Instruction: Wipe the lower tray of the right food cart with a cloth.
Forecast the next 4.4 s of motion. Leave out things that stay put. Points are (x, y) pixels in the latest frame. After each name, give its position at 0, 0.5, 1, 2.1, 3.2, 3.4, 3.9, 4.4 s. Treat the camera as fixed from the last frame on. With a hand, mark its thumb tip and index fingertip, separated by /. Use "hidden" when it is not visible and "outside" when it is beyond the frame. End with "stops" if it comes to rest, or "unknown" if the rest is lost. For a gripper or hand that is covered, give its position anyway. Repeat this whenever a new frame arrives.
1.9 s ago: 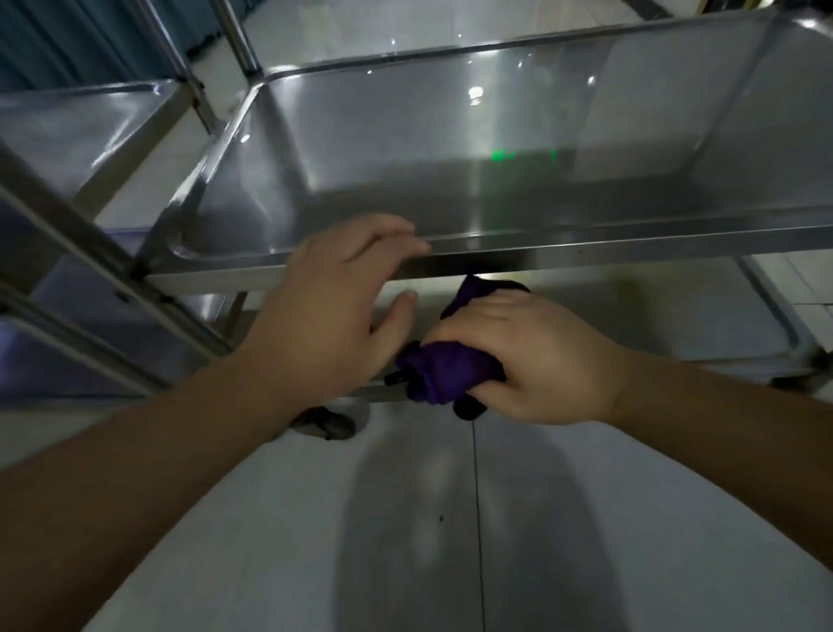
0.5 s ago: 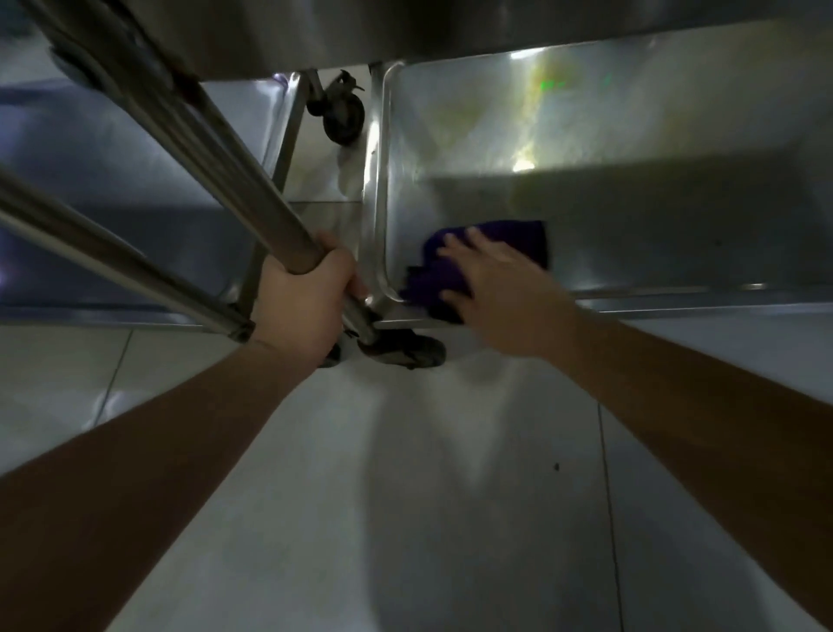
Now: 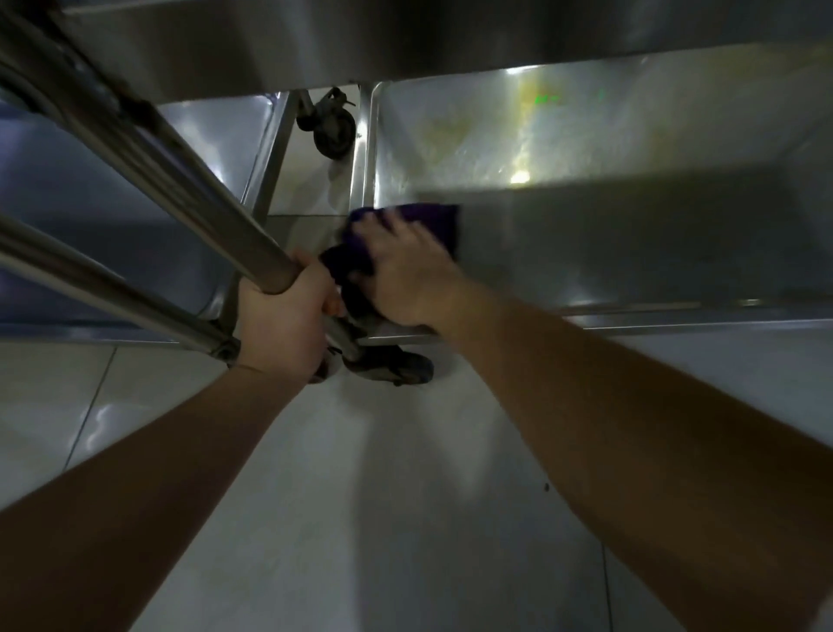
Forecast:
purple cloth: (391, 248) (563, 175) (410, 220) (445, 310) outside outside outside outside
left hand: (327, 279)/(328, 296) (323, 280)/(313, 293) (320, 285)/(314, 299) (323, 296)/(321, 306) (678, 385)/(688, 294) (748, 379)/(767, 284) outside outside
right hand: (358, 271)/(362, 219) (516, 173)/(552, 149) (392, 251)/(384, 207) (417, 344)/(406, 287) outside/(819, 269) outside outside outside

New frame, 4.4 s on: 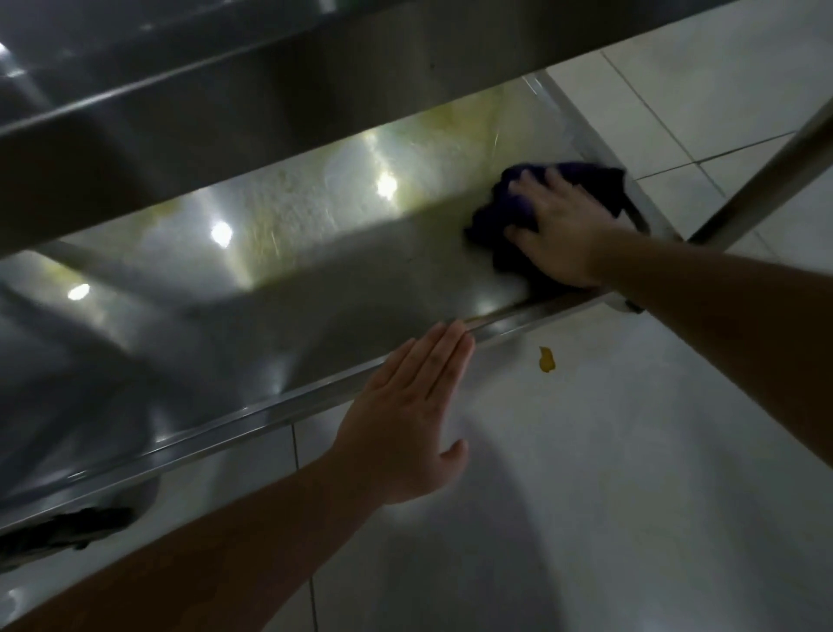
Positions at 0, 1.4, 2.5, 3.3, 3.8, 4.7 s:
purple cloth: (544, 215) (292, 269) (356, 232) (154, 369) (319, 382) (517, 331)
left hand: (463, 436)/(458, 334) (438, 481)/(444, 438) (119, 421)/(82, 390) (118, 453)/(99, 437) (119, 423)/(101, 409) (416, 348)/(397, 301)
right hand: (505, 226)/(512, 181) (255, 294)/(267, 243) (309, 235)/(348, 206) (129, 410)/(119, 361) (305, 429)/(282, 367) (494, 356)/(487, 305)

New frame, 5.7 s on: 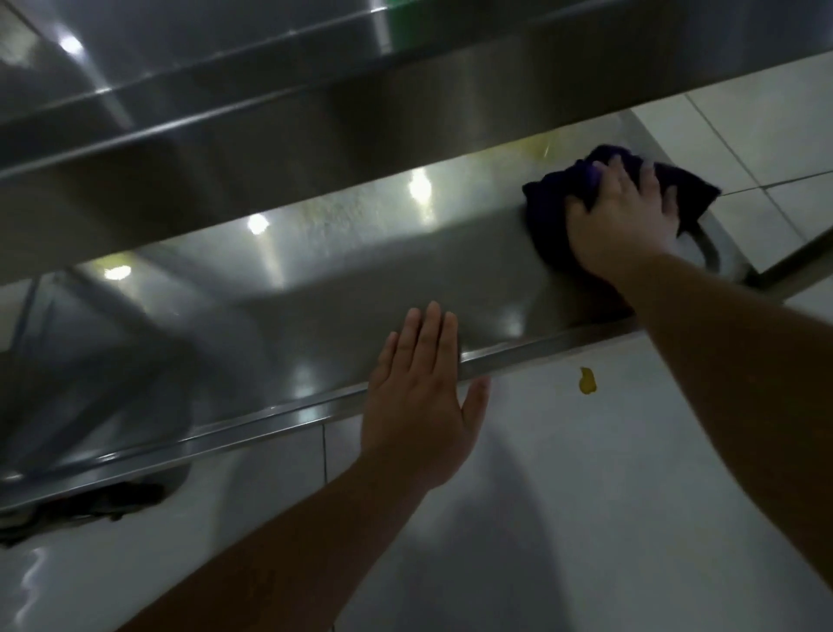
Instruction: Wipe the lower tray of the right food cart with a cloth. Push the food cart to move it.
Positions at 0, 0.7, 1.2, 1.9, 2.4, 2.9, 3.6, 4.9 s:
purple cloth: (612, 202) (410, 386) outside hidden hidden hidden hidden hidden
left hand: (481, 373)/(445, 316) (313, 398)/(314, 352) (232, 599)/(252, 473) unknown
right hand: (572, 201)/(594, 169) (410, 421)/(366, 386) outside unknown

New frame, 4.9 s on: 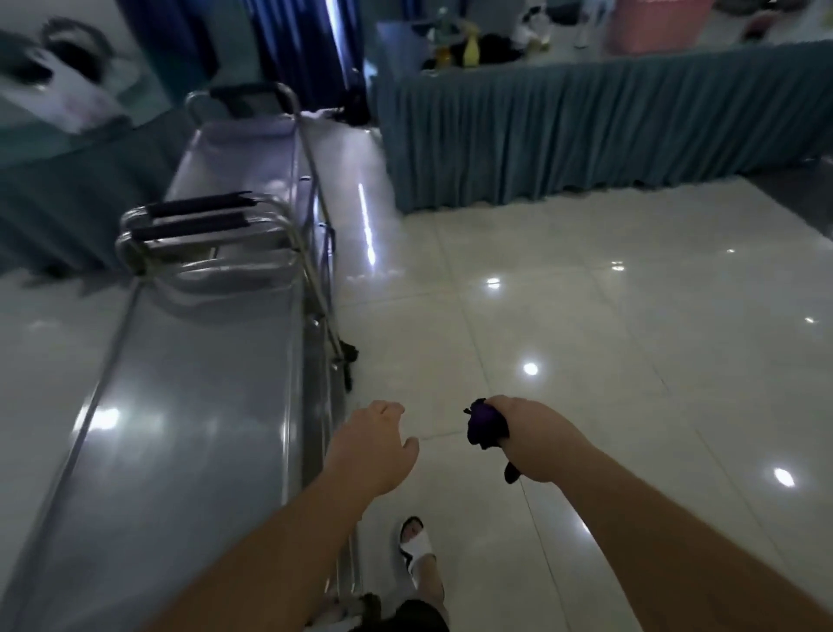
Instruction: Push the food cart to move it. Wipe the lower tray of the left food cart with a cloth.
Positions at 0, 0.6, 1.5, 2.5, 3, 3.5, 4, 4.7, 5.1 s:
purple cloth: (488, 427) (387, 305) (373, 402) (355, 486) (337, 541) (319, 607) (315, 524) (277, 556) (317, 581)
left hand: (414, 431)/(401, 402) (326, 333)/(310, 327) (385, 479)/(364, 504) (369, 531)/(356, 541) (367, 559)/(351, 567) (367, 589)/(377, 608) (349, 601)/(357, 599) (353, 600)/(359, 602) (355, 598)/(359, 602)
right hand: (505, 436)/(487, 418) (398, 306)/(386, 307) (379, 390)/(363, 407) (358, 483)/(355, 493) (344, 532)/(326, 548) (328, 602)/(306, 612) (317, 538)/(299, 537) (280, 575)/(261, 574) (329, 579)/(314, 599)

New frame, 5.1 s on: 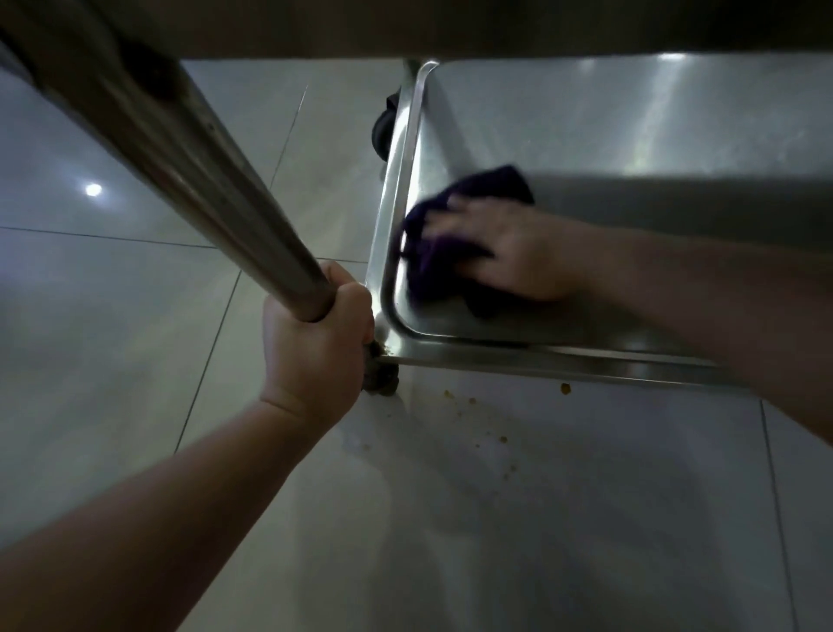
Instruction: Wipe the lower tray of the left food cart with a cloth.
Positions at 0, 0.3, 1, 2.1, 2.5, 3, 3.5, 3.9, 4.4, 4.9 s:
purple cloth: (462, 235) (432, 152) (482, 324) outside outside outside outside outside outside outside
left hand: (363, 306)/(354, 322) (361, 308)/(356, 322) (355, 296)/(364, 308) (782, 447)/(804, 340) outside outside outside outside outside outside/(809, 347)
right hand: (458, 267)/(427, 226) (397, 156)/(409, 123) (454, 374)/(429, 316) outside outside outside outside outside outside outside

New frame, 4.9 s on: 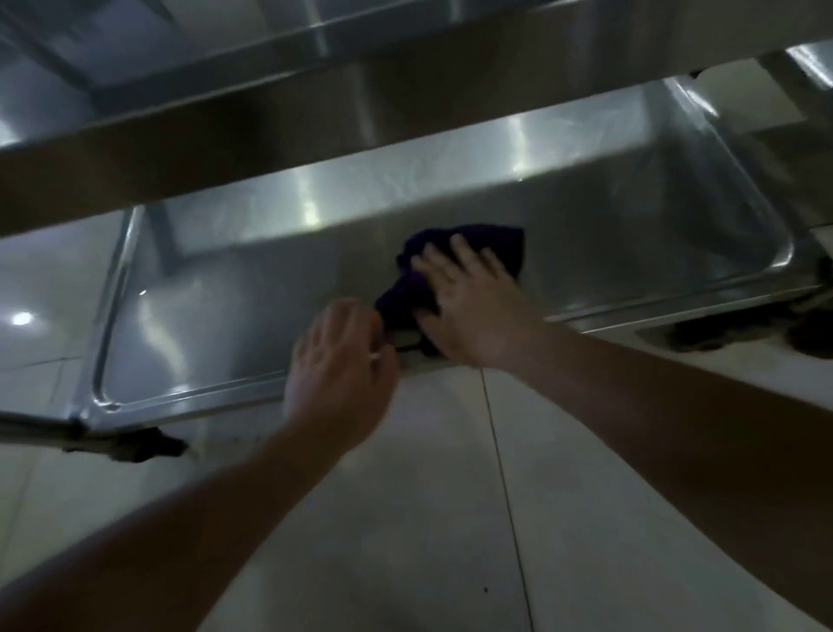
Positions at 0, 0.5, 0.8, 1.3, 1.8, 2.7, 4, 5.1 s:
purple cloth: (449, 276) (550, 222) (313, 293) (524, 183) (297, 300) (473, 297) (639, 154) (483, 355)
left hand: (385, 351)/(378, 333) (239, 335)/(218, 310) (224, 331)/(230, 324) (238, 334)/(214, 311) (192, 328)/(172, 307) (288, 318)/(273, 289) (519, 282)/(486, 245) (374, 399)/(360, 354)
right hand: (415, 309)/(420, 257) (500, 221)/(539, 195) (280, 328)/(282, 280) (469, 184)/(515, 163) (280, 338)/(266, 297) (449, 326)/(440, 277) (600, 163)/(615, 134) (470, 391)/(446, 414)

